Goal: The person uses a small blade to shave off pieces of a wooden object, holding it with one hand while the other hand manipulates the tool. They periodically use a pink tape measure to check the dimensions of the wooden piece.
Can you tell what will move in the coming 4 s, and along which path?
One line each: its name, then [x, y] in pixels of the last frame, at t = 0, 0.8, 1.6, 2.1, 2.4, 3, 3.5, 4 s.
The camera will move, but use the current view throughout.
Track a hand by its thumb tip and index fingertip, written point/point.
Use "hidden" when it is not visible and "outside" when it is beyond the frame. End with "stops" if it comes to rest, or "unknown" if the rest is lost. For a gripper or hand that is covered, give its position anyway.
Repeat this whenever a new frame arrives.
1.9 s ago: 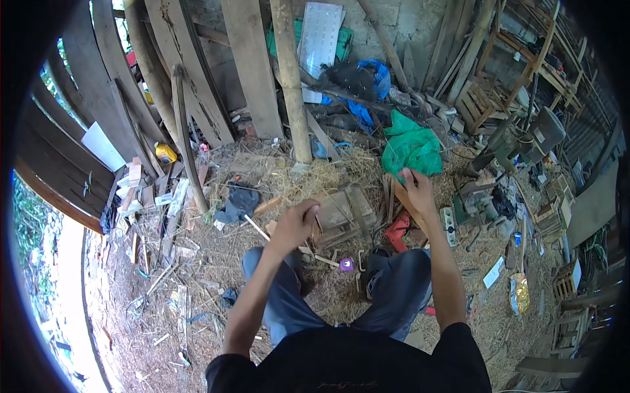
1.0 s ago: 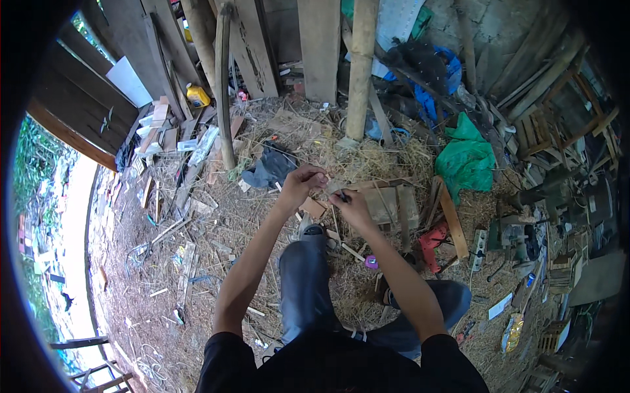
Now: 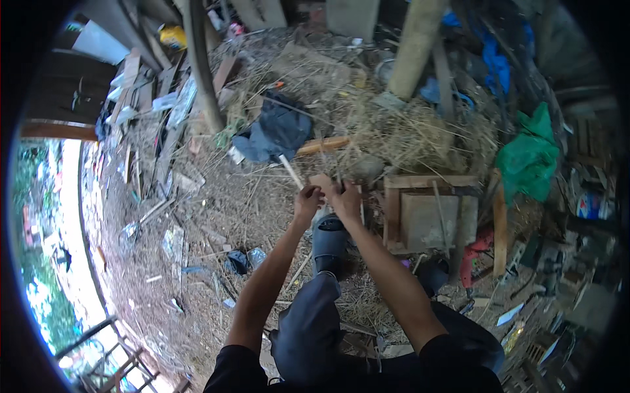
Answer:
black-handled knife: [342, 185] [450, 210] [449, 221] stops
slender C-shaped wooden piece: [421, 268] [421, 268] [421, 268] [421, 268] [421, 268] [409, 246] [424, 271] [462, 254]
wide notched wooden piece: hidden hidden hidden [404, 286] [404, 286] [404, 286] [475, 287] [489, 285]
thin bamboo skewer: hidden [466, 256] [429, 263] hidden hidden hidden hidden hidden
left hand: [318, 189]/[320, 187] [463, 244]/[466, 229] [425, 261]/[421, 251] [438, 274]/[439, 265] [414, 263]/[410, 255] [411, 246]/[406, 237] [436, 263]/[436, 248] [468, 249]/[469, 226]
right hand: [333, 187]/[338, 183] [452, 225]/[456, 212] [431, 285]/[428, 277] [440, 284]/[440, 281] [426, 269]/[426, 269] [399, 267]/[407, 259] [480, 263]/[483, 257] [496, 247]/[492, 228]

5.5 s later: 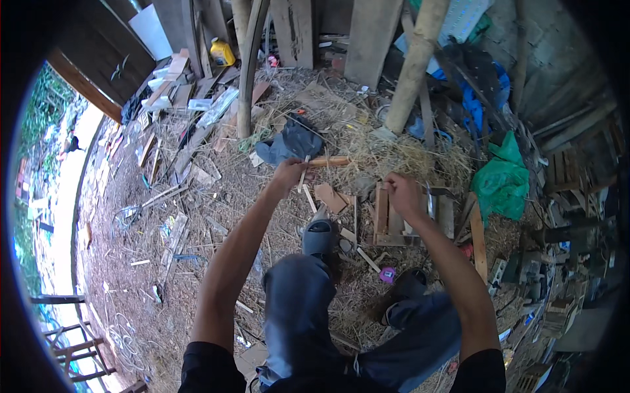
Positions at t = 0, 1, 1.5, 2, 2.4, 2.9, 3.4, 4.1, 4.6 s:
slender C-shaped wooden piece: [303, 173] [299, 173] [299, 175] [310, 166] [306, 155] [309, 133] [359, 121] [480, 173] [481, 174]
thin bamboo skewer: hidden [326, 160] [322, 172] [318, 155] [310, 123] [327, 132] [384, 127] [492, 191] [482, 203]
left hand: [307, 163]/[309, 163] [305, 178]/[299, 177] [307, 184]/[299, 183] [310, 171]/[314, 168] [304, 154]/[308, 150] [307, 128]/[312, 121] [354, 114]/[361, 111] [465, 179]/[476, 162] [458, 174]/[469, 163]
right hand: [388, 184]/[388, 180] [324, 175]/[325, 174] [325, 178]/[329, 179] [324, 160]/[326, 160] [322, 140]/[325, 141] [340, 131]/[336, 124] [405, 138]/[395, 137] [495, 215]/[503, 185] [488, 216]/[500, 191]

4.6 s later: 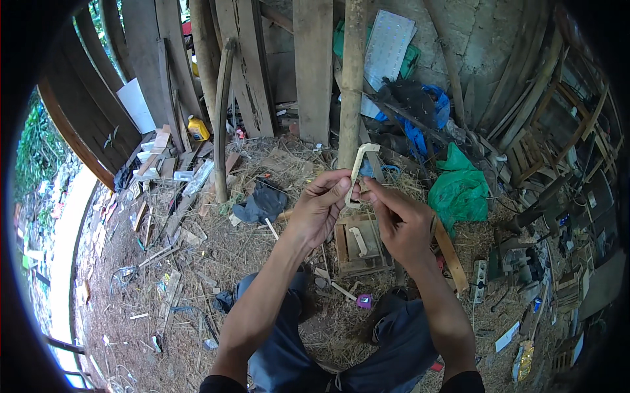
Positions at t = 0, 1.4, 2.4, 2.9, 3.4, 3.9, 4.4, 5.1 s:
slender C-shaped wooden piece: [355, 174] [361, 171] [374, 178] [353, 192] [354, 202] [360, 196] [353, 204] [392, 175]
thin bamboo skewer: [362, 193] [357, 185] [364, 192] [355, 204] [353, 213] [363, 202] [355, 209] [379, 181]
left hand: [342, 180]/[351, 171] [348, 188]/[349, 175] [356, 193]/[360, 180] [347, 207]/[349, 201] [345, 217]/[347, 210] [356, 206]/[358, 200] [352, 211]/[353, 209] [358, 246]/[348, 237]
right hand: [376, 201]/[370, 178] [375, 207]/[364, 181] [371, 201]/[367, 198] [368, 211]/[365, 203] [364, 219]/[360, 211] [373, 207]/[372, 202] [363, 213]/[360, 210] [406, 198]/[397, 190]

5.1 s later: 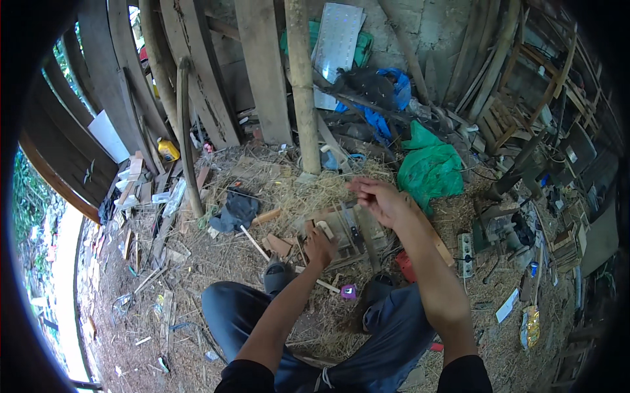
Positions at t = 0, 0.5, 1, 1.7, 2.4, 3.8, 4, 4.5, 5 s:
slender C-shaped wooden piece: [346, 163] [338, 115] [345, 113] [405, 124] [410, 119] [389, 130] [388, 130] [385, 130] [418, 118]
wide notched wooden piece: [325, 230] [303, 207] [298, 200] [302, 192] [303, 192] hidden [302, 192] stops
thin bamboo skewer: [329, 172] [342, 152] [339, 148] [359, 152] [362, 150] [362, 150] [362, 149] [359, 149] [370, 146]
left hand: [333, 238]/[321, 231] [306, 214]/[304, 206] [293, 196]/[292, 176] [296, 195]/[290, 165] [298, 196]/[296, 168] unknown
right hand: [364, 184]/[355, 177] [349, 181]/[339, 172] [337, 177]/[336, 167] [342, 165]/[345, 159] [338, 164]/[343, 157] [349, 162]/[348, 155] [349, 162]/[347, 155] [347, 163]/[344, 157] [342, 163]/[347, 156]

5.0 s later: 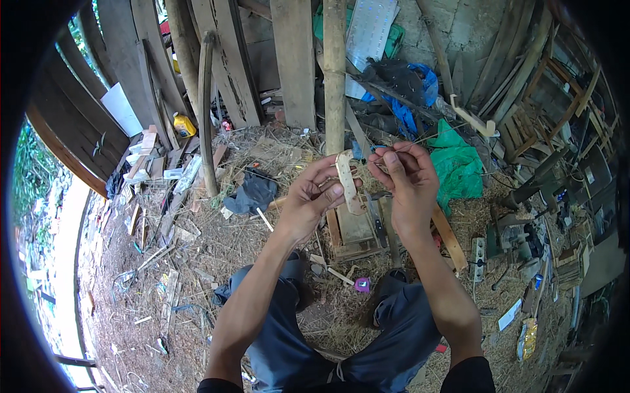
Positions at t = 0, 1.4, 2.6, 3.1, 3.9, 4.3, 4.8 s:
slender C-shaped wooden piece: [471, 119] hidden [445, 149] [404, 145] [374, 156] [364, 159] [369, 155]
wide notched wooden piece: [348, 182] [345, 179] [335, 176] [345, 189] [344, 185] [343, 182] [347, 180]
thin bamboo skewer: [421, 140] hidden [400, 161] [376, 163] [362, 172] [356, 176] [360, 170]
left hand: [342, 187]/[341, 155] [336, 182]/[332, 151] [336, 181]/[332, 162] [344, 190]/[344, 184] [341, 186]/[334, 177] [340, 184]/[335, 176] [340, 184]/[340, 181]

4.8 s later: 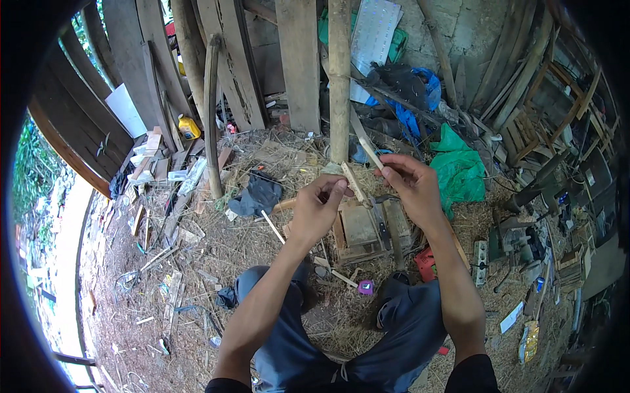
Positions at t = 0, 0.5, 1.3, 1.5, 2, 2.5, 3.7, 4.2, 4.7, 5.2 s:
slender C-shaped wooden piece: [374, 158] [382, 156] [396, 164] [396, 163] [394, 163] [384, 149] [391, 148] [393, 148] [438, 168] [399, 191]
wide notched wooden piece: [352, 183] [346, 187] [333, 165] [340, 168] [329, 173] [345, 183] [354, 198] [354, 195] [286, 186] [384, 201]
left hand: [346, 186]/[346, 184] [348, 191]/[346, 184] [328, 185]/[328, 168] [332, 183]/[336, 171] [329, 180]/[328, 167] [341, 184]/[342, 184] [351, 200]/[351, 201] [350, 196]/[350, 197] [298, 184]/[297, 189] [388, 208]/[379, 203]
right hand: [385, 172]/[381, 161] [392, 168]/[388, 158] [401, 168]/[398, 158] [401, 170]/[398, 161] [399, 167]/[394, 158] [397, 164]/[396, 156] [407, 159]/[403, 153] [405, 160]/[403, 153] [433, 179]/[434, 176] [402, 200]/[400, 200]

